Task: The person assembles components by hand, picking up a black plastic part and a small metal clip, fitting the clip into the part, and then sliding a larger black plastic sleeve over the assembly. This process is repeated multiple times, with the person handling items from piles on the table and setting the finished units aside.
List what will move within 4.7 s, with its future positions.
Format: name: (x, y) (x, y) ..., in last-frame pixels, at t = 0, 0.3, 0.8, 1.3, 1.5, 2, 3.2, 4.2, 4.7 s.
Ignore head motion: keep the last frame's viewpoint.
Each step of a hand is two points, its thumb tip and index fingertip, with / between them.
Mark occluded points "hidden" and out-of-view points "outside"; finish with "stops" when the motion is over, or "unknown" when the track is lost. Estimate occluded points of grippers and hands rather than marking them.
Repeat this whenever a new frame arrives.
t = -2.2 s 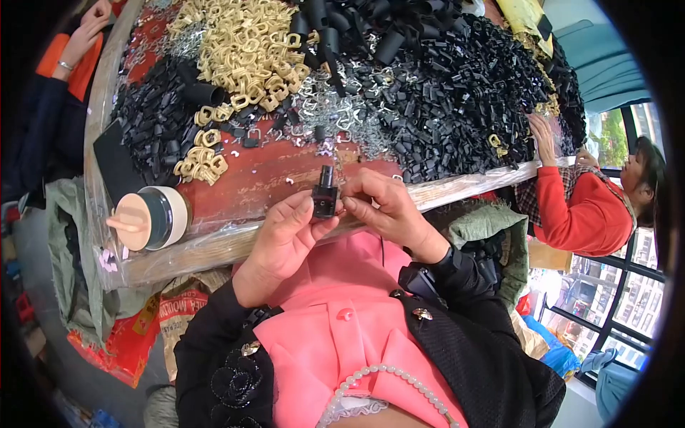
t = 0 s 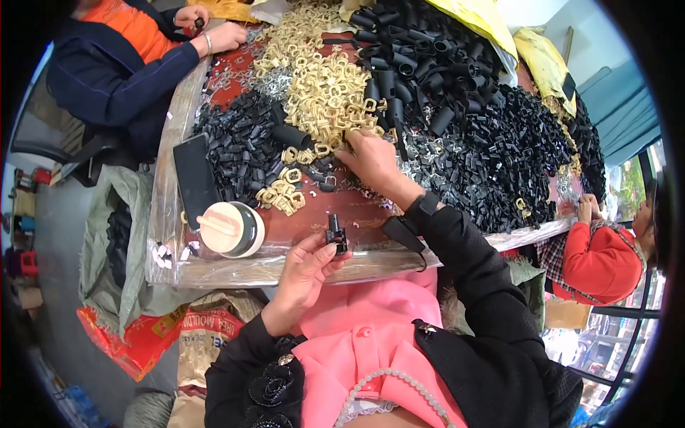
black plastic core: (336, 236) (337, 237) (362, 245) (364, 274) (362, 285) (366, 283) (326, 234) (326, 228) (352, 224)
beige square plastic ring: hidden (351, 150) (389, 240) (379, 269) (374, 280) (372, 274) (324, 245) (327, 238) (353, 234)
small black plastic button: hidden hidden hidden hidden hidden hidden (323, 186) (340, 198) (373, 226)
left hand: (330, 249)/(338, 235) (328, 246)/(335, 233) (354, 248)/(361, 242) (355, 261)/(369, 265) (359, 270)/(372, 270) (362, 273)/(374, 271) (317, 250)/(324, 228) (323, 242)/(326, 225) (349, 238)/(348, 222)
right hand: (343, 156)/(353, 148) (349, 158)/(357, 147) (385, 259)/(375, 228) (381, 290)/(367, 263) (377, 300)/(361, 271) (374, 287)/(361, 264) (330, 191)/(328, 181) (341, 202)/(337, 188) (379, 229)/(375, 222)

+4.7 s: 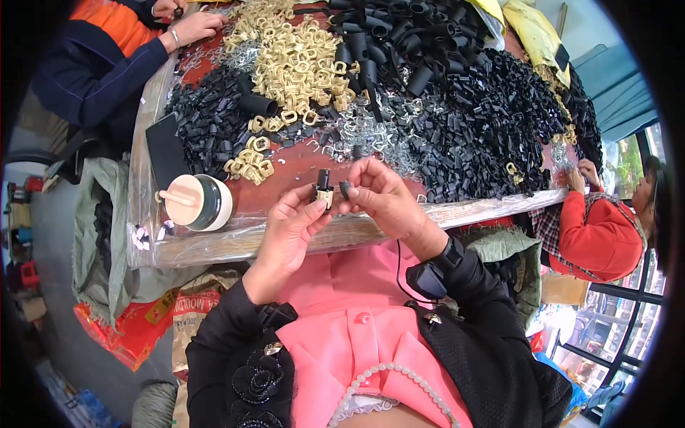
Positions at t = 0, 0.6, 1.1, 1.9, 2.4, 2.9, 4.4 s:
black plastic core: (323, 189) (355, 202) (336, 196) (345, 208) (344, 214) (338, 206) hidden
beige square plastic ring: (324, 199) (329, 201) (333, 202) (346, 206) hidden hidden hidden
small black plastic button: (345, 189) (354, 207) (336, 201) hidden hidden hidden hidden
black plastic sleeve: (420, 80) (420, 80) (420, 80) (388, 204) (371, 216) (368, 220) (416, 248)
left hand: (319, 203)/(319, 187) (342, 208)/(355, 197) (327, 199)/(339, 193) (344, 208)/(352, 195) (342, 208)/(350, 200) (352, 221)/(335, 179) (382, 247)/(381, 210)
right hand: (351, 192)/(346, 184) (356, 212)/(357, 194) (410, 100)/(422, 94) (388, 222)/(377, 190) (374, 228)/(357, 196) (370, 241)/(360, 188) (432, 242)/(398, 227)

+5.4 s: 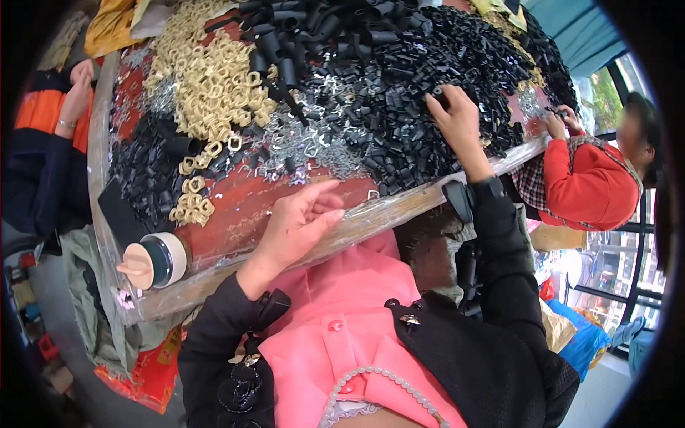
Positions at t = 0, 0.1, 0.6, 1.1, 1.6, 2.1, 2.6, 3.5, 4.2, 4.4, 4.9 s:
black plastic core: (440, 100) (421, 109) (239, 229) (233, 236) (271, 246) (271, 231) (276, 228) (308, 230) (309, 222) (307, 221) (304, 219)
small metal clip: (372, 195) (372, 195) (372, 195) (372, 195) (372, 195) (372, 195) (372, 195) (372, 195) (364, 178) (362, 174) (366, 178)
left hand: (342, 222)/(339, 184) (344, 215)/(339, 178) (252, 239)/(251, 219) (245, 241)/(244, 220) (292, 241)/(285, 232) (298, 224)/(294, 226) (292, 223)/(298, 225) (302, 239)/(317, 231) (299, 227)/(311, 218) (298, 229)/(310, 219) unknown
right hand: (431, 96)/(439, 89) (407, 119)/(413, 111) (312, 209)/(304, 193) (260, 192)/(255, 183) (289, 234)/(285, 226) (300, 227)/(297, 221) (306, 235)/(303, 225) (318, 247)/(312, 238) (371, 173)/(379, 172) (374, 178)/(376, 175) (375, 183)/(366, 170)

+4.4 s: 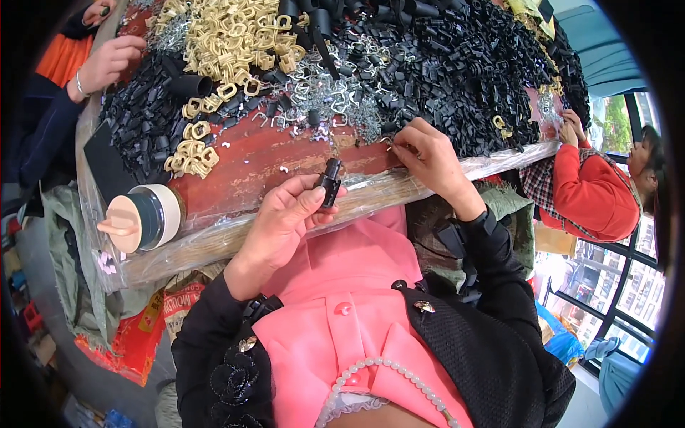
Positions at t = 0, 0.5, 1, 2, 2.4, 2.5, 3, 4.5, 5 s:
black plastic core: (329, 183) (326, 180) (323, 178) (326, 188) (311, 190) (296, 189) (280, 172) (287, 172) (306, 187)
small metal clip: (386, 141) (390, 147) (378, 145) (330, 204) hidden hidden hidden hidden hidden
beige square plastic ring: hidden hidden hidden hidden hidden hidden (297, 67) (328, 170) (309, 189)
right hand: (399, 148)/(402, 145) (399, 154)/(393, 138) (381, 150)/(380, 140) (337, 202)/(346, 195) (324, 200)/(324, 185) (320, 164)/(315, 145) (304, 71)/(305, 62) (337, 169)/(340, 168) (323, 178)/(325, 184)

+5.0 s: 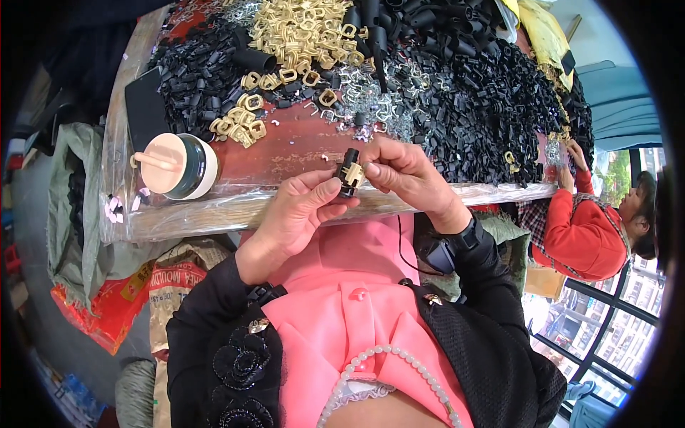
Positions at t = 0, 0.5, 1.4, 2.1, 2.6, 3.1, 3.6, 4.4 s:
black plastic core: (348, 173) (348, 175) (329, 165) (341, 156) (333, 165) (331, 161) (328, 147) (336, 166)
beige square plastic ring: (353, 174) (349, 180) (330, 173) (330, 170) (330, 168) (329, 166) (325, 154) (338, 164)
small black plastic button: (360, 119) (360, 119) (364, 122) (346, 161) (333, 169) (332, 165) hidden hidden
black plastic sleeve: (378, 40) (378, 40) (378, 40) (378, 40) (378, 40) (373, 45) (394, 101) (370, 165)
left hand: (330, 178)/(346, 174) (337, 182)/(349, 180) (321, 171)/(333, 167) (330, 167)/(343, 162) (322, 167)/(337, 170) (322, 164)/(332, 161) (315, 152)/(325, 143) (341, 167)/(344, 156)
right hand: (370, 166)/(367, 173) (360, 175)/(364, 179) (361, 126)/(367, 115) (349, 172)/(351, 154) (383, 80)/(389, 72) (376, 57)/(384, 42) (403, 116)/(393, 86) (386, 176)/(370, 153)

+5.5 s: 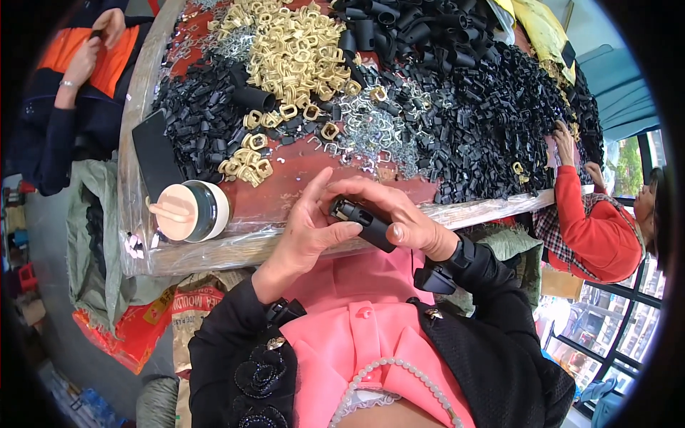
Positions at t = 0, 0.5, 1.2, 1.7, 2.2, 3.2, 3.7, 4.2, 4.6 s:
black plastic core: (339, 207) (343, 204) (351, 199) (357, 204) hidden hidden hidden hidden hidden
black plastic sleeve: (369, 226) (373, 222) (376, 219) (383, 224) (400, 235) hidden hidden hidden hidden
black plastic core: hidden hidden hidden hidden hidden (485, 117) (357, 203) (332, 199) (309, 196)
left hand: (355, 227)/(331, 169) (356, 221)/(338, 175) (363, 224)/(339, 171) (365, 224)/(349, 177) (376, 229)/(366, 187) (364, 223)/(366, 190) (361, 222)/(359, 191) (337, 213)/(340, 191) (330, 203)/(328, 190)
right hand: (401, 238)/(334, 190) (400, 233)/(343, 183) (384, 240)/(356, 180) (394, 243)/(360, 185) (403, 243)/(379, 209) (485, 129)/(484, 113) (392, 210)/(385, 188) (382, 190)/(384, 181) (361, 195)/(365, 184)

